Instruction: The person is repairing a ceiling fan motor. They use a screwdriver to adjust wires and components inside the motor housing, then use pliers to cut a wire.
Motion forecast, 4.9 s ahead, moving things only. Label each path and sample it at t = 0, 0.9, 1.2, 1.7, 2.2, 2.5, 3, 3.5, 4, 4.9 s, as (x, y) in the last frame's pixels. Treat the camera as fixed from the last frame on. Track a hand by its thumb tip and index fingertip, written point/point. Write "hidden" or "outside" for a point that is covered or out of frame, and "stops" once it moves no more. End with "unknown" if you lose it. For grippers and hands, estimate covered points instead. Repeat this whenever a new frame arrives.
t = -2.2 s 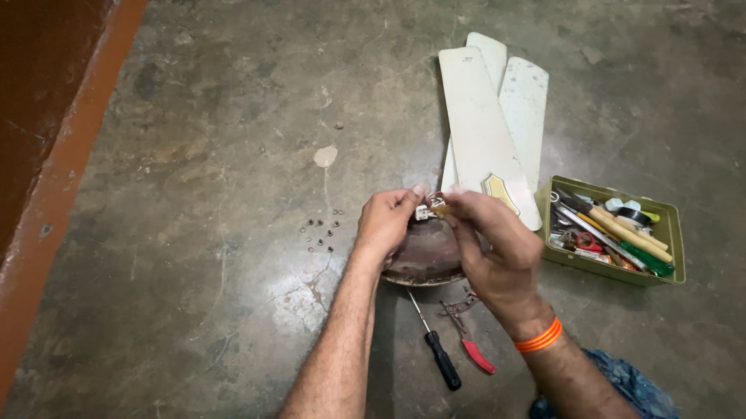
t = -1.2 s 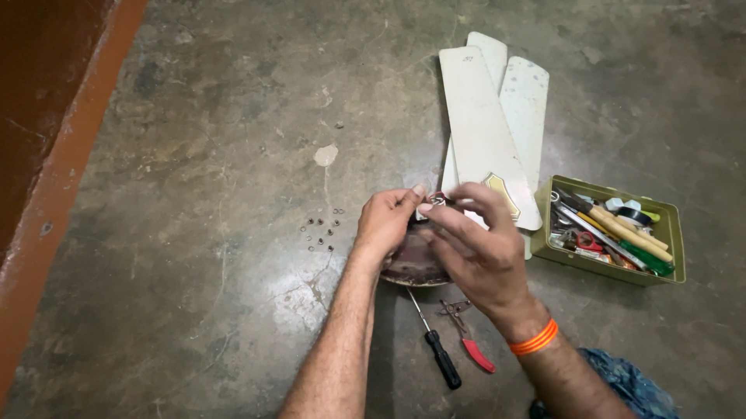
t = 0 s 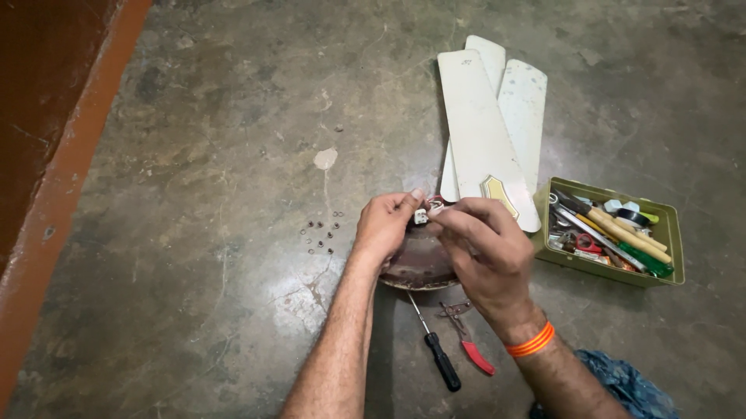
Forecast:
yellow tester screwdriver: hidden (444, 215) (467, 209) (472, 207) (465, 211) (460, 215) (457, 218) (441, 223) (439, 221) (434, 219)
right hand: (438, 222)/(435, 201) (441, 227)/(449, 192) (468, 217)/(496, 181) (473, 212)/(502, 173) (461, 216)/(480, 187) (458, 224)/(472, 194) (455, 227)/(467, 204) (447, 232)/(444, 214) (441, 230)/(448, 212) (434, 231)/(435, 213)

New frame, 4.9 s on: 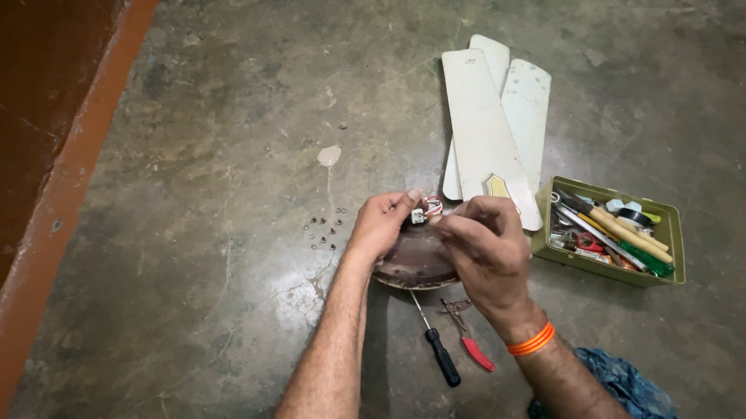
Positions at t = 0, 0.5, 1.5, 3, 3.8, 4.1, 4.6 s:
yellow tester screwdriver: (435, 217) (432, 215) (513, 260) (461, 309) stops
red-handled scissors: (589, 244) (589, 244) (589, 244) (569, 202) (461, 251) (469, 259) (472, 241)
left hand: (417, 192)/(424, 206) (415, 192)/(424, 207) (409, 201)/(417, 211) (408, 220)/(415, 223) stops
right hand: (435, 230)/(437, 212) (442, 228)/(440, 208) (518, 234)/(530, 214) (575, 199)/(582, 191) (471, 242)/(465, 240) (468, 248)/(460, 239) (476, 232)/(470, 235)

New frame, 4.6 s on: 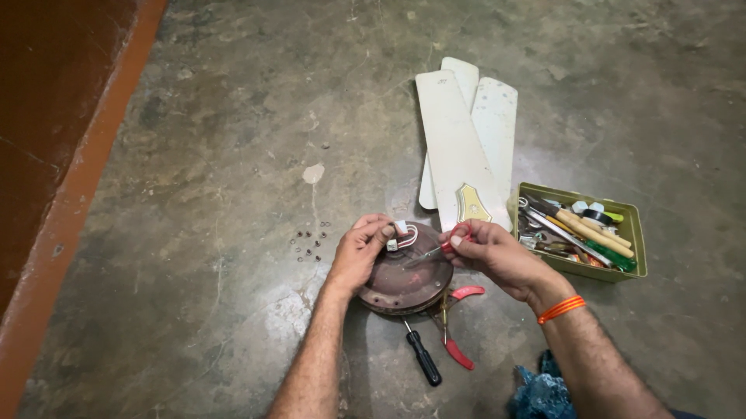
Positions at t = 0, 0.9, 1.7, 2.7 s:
red-handled scissors: (441, 249) (451, 235) (456, 227) (433, 231)
right hand: (455, 240)/(450, 244) (461, 227)/(454, 230) (480, 227)/(471, 227) (424, 243)/(416, 235)

